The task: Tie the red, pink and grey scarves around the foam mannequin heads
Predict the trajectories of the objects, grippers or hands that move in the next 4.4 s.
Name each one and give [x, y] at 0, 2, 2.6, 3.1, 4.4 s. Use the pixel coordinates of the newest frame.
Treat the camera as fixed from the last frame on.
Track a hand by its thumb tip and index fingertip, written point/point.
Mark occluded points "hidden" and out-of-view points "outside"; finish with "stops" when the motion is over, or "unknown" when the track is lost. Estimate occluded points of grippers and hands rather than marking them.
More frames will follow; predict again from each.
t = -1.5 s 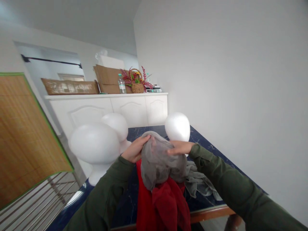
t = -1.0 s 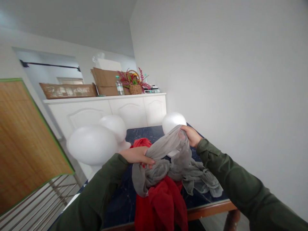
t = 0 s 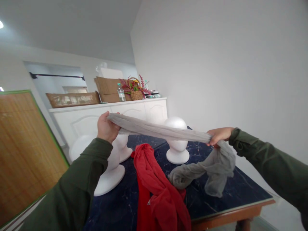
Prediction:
grey scarf: [202, 148] [197, 155] [190, 154] [175, 160] [173, 161]
left hand: [108, 113]/[116, 113] [160, 134]/[161, 135] [172, 160]/[171, 155] [176, 163]/[175, 157] [165, 155]/[162, 151]
right hand: [212, 146]/[209, 146] [189, 137]/[188, 139] [193, 159]/[196, 153] [182, 158]/[177, 158] [184, 159]/[186, 156]

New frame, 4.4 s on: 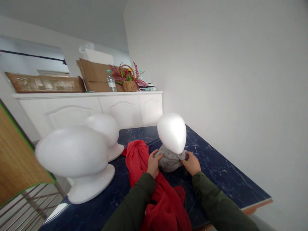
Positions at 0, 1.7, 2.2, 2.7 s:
grey scarf: [170, 160] [180, 136] stops
white foam mannequin head: [172, 135] hidden [186, 121] [186, 120]
left hand: [161, 154]/[157, 149] [166, 158]/[162, 153] [165, 158]/[162, 153] [134, 157]/[125, 155]

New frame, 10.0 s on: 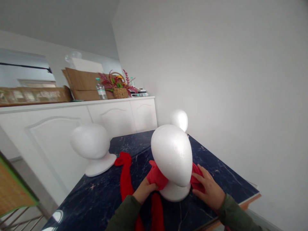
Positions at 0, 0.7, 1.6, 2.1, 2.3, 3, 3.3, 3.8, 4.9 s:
pink scarf: [158, 176] [204, 176] [168, 188] [166, 188] [167, 188] [166, 187] [163, 183] [164, 180] [164, 178]
left hand: [160, 187]/[162, 172] [153, 176]/[155, 164] [163, 194]/[166, 172] [165, 187]/[167, 173] [165, 186]/[166, 173] [161, 192]/[164, 171] [163, 208]/[170, 183] [164, 198]/[170, 182] [148, 168]/[151, 176]
right hand: [196, 189]/[193, 173] [216, 178]/[210, 174] [180, 205]/[174, 183] [169, 209]/[170, 189] [169, 212]/[167, 193] [173, 191]/[169, 195] [169, 201]/[166, 187] [166, 200]/[161, 188] [170, 189]/[169, 188]

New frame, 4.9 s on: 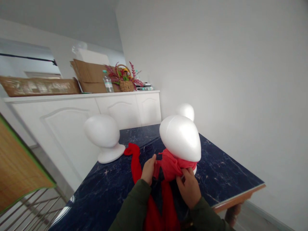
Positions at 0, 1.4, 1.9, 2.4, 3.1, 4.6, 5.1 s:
pink scarf: [173, 166] [177, 169] [200, 150] stops
red scarf: [137, 173] [137, 173] [137, 173] [137, 173] [137, 173] [162, 177] [154, 165]
white foam mannequin head: [180, 141] [175, 142] [202, 134] [209, 133] [212, 134] stops
left hand: [157, 156]/[160, 164] [168, 162]/[168, 154] [164, 161]/[162, 154] [163, 160]/[161, 155] [149, 159]/[144, 154] [162, 178]/[167, 175] [154, 170]/[156, 170]
right hand: [179, 176]/[178, 175] [197, 159]/[197, 155] [218, 152]/[218, 152] [219, 157]/[220, 153] [227, 162]/[236, 157] [172, 150]/[172, 153] [183, 142]/[182, 142]

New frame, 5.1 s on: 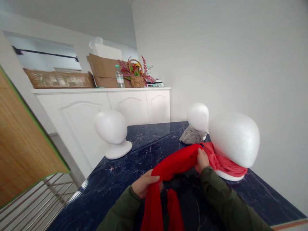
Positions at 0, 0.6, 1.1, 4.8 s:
red scarf: [161, 175] [158, 187] [169, 177] hidden
white foam mannequin head: [112, 131] [112, 131] [112, 130] [169, 148]
left hand: [160, 179]/[162, 177] [153, 161]/[162, 165] [121, 150]/[108, 148] unknown
right hand: [195, 148]/[194, 147] [158, 187]/[156, 186] [174, 160]/[165, 164] unknown

